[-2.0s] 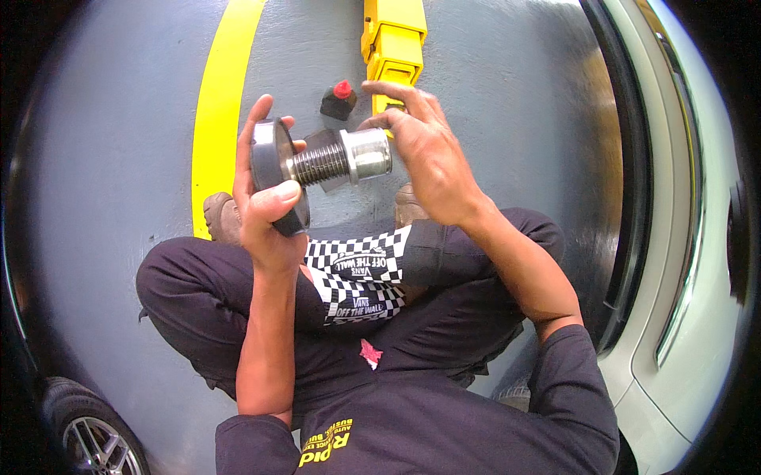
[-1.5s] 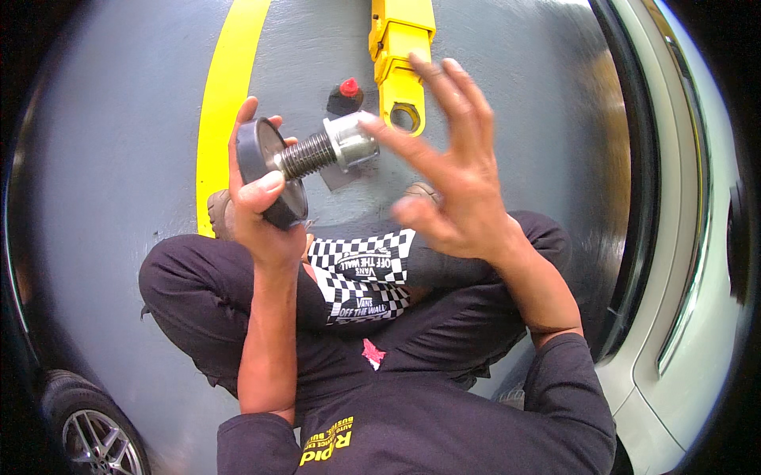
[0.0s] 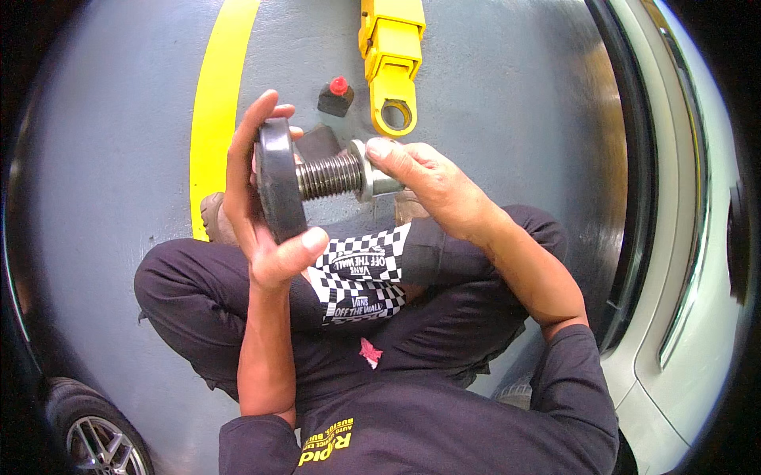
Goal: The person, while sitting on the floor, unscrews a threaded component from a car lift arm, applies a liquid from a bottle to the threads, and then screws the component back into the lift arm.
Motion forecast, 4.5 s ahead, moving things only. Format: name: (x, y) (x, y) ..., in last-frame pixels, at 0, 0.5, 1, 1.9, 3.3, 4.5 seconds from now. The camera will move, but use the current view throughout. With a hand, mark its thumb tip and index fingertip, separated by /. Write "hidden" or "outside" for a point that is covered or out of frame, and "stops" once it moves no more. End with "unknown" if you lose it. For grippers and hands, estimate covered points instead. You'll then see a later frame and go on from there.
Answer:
round lift pad with threaded screw and metal sleeve: (319, 178) (313, 166) (338, 179) (352, 163) (294, 151) (303, 147)
left hand: (318, 234)/(264, 98) (238, 158)/(306, 117) (291, 164)/(362, 149) (302, 173)/(367, 155) (254, 136)/(283, 151) (302, 298)/(279, 228)
right hand: (363, 156)/(347, 172) (351, 181)/(365, 111) (357, 162)/(365, 108) (362, 209)/(365, 152) (272, 179)/(288, 156) (271, 170)/(284, 158)

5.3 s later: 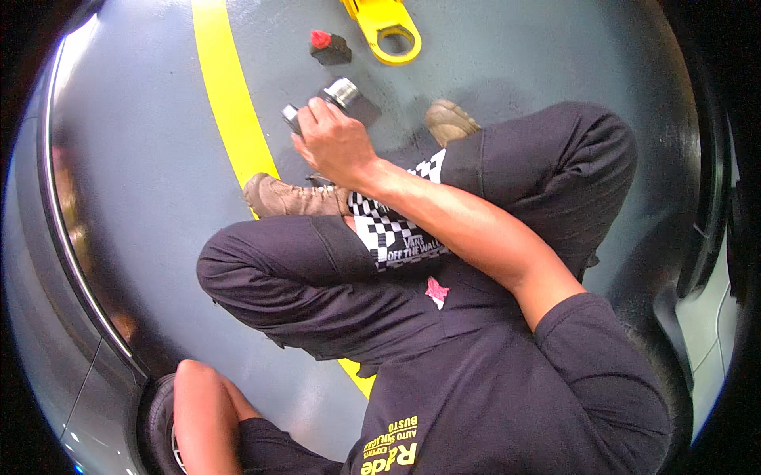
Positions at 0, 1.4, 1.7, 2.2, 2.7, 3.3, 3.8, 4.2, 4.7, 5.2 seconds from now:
round lift pad with threaded screw and metal sleeve: (319, 104) (326, 126) (325, 126) (327, 126) (335, 119) (326, 111) (331, 111) (325, 111) (299, 107) (301, 112)
dark gray sandpaper sheet: (360, 109) (360, 109) (360, 109) (360, 109) (360, 109) (360, 109) (360, 109) (360, 109) (331, 117) (336, 116)
left hand: (276, 310)/(241, 270) (261, 232)/(238, 203) (257, 230)/(235, 203) (259, 238)/(239, 213) (237, 198)/(225, 145) (332, 176)/(316, 95) (335, 148)/(308, 94) (323, 135)/(298, 89) (298, 130)/(273, 90) (301, 132)/(275, 93)
right hand: (293, 145)/(302, 127) (303, 164)/(317, 149) (303, 164)/(318, 148) (305, 163)/(317, 147) (309, 154)/(325, 139) (304, 136)/(322, 121) (364, 82)/(371, 77) (367, 88)/(371, 82) (353, 125)/(367, 92) (349, 114)/(365, 91)

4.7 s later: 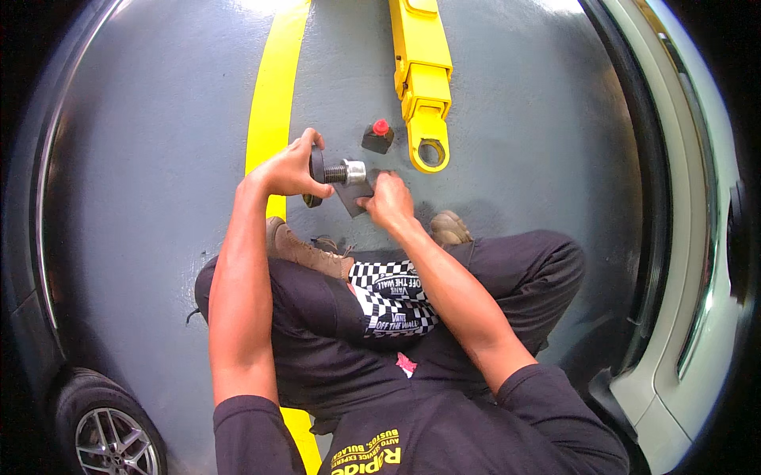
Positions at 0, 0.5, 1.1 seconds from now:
dark gray sandpaper sheet: (356, 194) (360, 194) (369, 184)
right hand: (361, 206)/(381, 182) (361, 195)/(380, 180) (369, 181)/(378, 169)

